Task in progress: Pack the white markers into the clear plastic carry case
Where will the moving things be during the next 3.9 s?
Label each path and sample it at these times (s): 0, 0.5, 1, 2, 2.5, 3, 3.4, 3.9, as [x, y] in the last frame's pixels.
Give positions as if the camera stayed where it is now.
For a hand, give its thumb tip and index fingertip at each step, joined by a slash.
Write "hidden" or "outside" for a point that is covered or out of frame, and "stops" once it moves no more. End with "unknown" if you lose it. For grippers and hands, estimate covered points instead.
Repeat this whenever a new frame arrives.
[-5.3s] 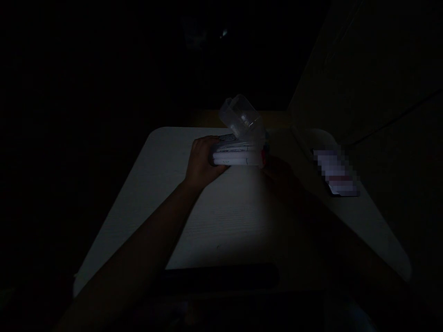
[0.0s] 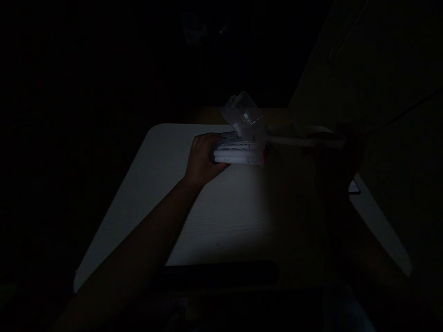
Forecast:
white marker: [305, 142] [288, 142] [271, 143] [245, 144] hidden hidden hidden hidden
right hand: [317, 143]/[338, 126] [311, 144]/[311, 133] [297, 149]/[297, 137] [267, 169]/[269, 135] unknown

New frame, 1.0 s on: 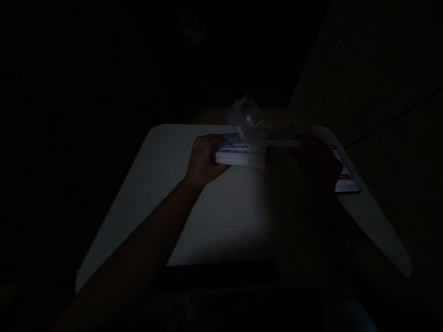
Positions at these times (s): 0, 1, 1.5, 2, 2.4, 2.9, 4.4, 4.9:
white marker: [271, 143] [246, 145] hidden hidden hidden hidden hidden hidden
white marker: [303, 141] [303, 141] [303, 141] [303, 141] [303, 141] [304, 141] hidden [281, 144]
right hand: [298, 149]/[297, 137] [267, 169]/[269, 135] unknown

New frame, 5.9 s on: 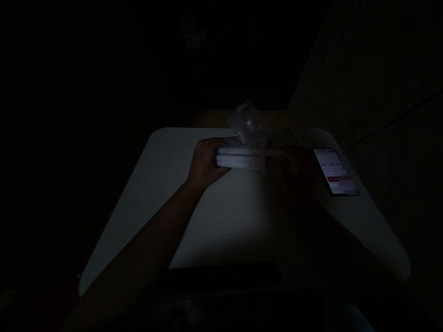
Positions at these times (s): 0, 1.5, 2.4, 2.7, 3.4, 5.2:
white marker: hidden hidden hidden [298, 143] [287, 151] hidden
right hand: [283, 157]/[279, 147] [286, 162]/[297, 143] [291, 161]/[299, 148] [292, 161]/[298, 153] [295, 160]/[297, 153] unknown

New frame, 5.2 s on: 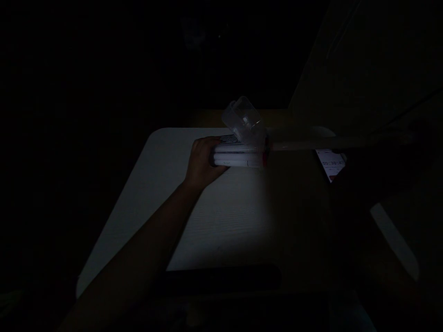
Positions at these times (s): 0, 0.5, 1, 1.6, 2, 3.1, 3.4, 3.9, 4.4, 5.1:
white marker: hidden hidden [312, 145] [279, 151] [269, 151] [253, 153] [252, 153] [250, 152] [240, 150] [239, 148]

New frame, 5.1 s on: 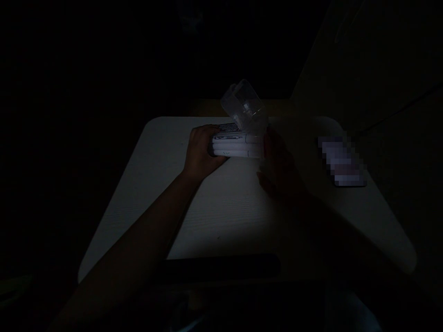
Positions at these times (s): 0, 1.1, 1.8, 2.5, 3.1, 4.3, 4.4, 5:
clear plastic marker case with hinged lid: [238, 141] [233, 129] [230, 123] [233, 121] [234, 128] [237, 133] [237, 132] [235, 129]
left hand: [232, 156]/[221, 132] [232, 154]/[209, 126] [230, 153]/[212, 124] [229, 152]/[218, 126] [235, 157]/[228, 138] stops
right hand: [255, 173]/[263, 133] [270, 162]/[274, 144] stops

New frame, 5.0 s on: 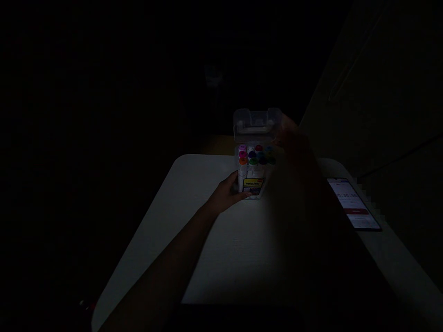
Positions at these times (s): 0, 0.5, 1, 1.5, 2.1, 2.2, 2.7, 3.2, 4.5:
right hand: [276, 121]/[264, 113] [261, 171]/[256, 137] [257, 168]/[253, 136] [258, 167]/[248, 137] [259, 165]/[247, 139] [258, 165]/[246, 138] [255, 164]/[245, 138] [259, 164]/[256, 132] [265, 175]/[247, 137]

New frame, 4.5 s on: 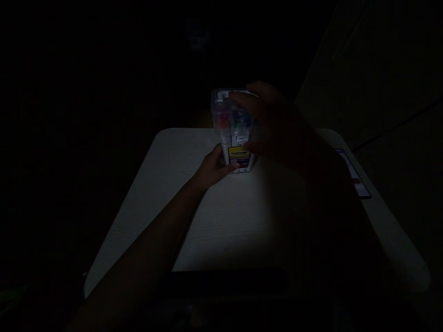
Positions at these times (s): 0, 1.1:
right hand: [252, 143]/[228, 95] [238, 131]/[232, 104]

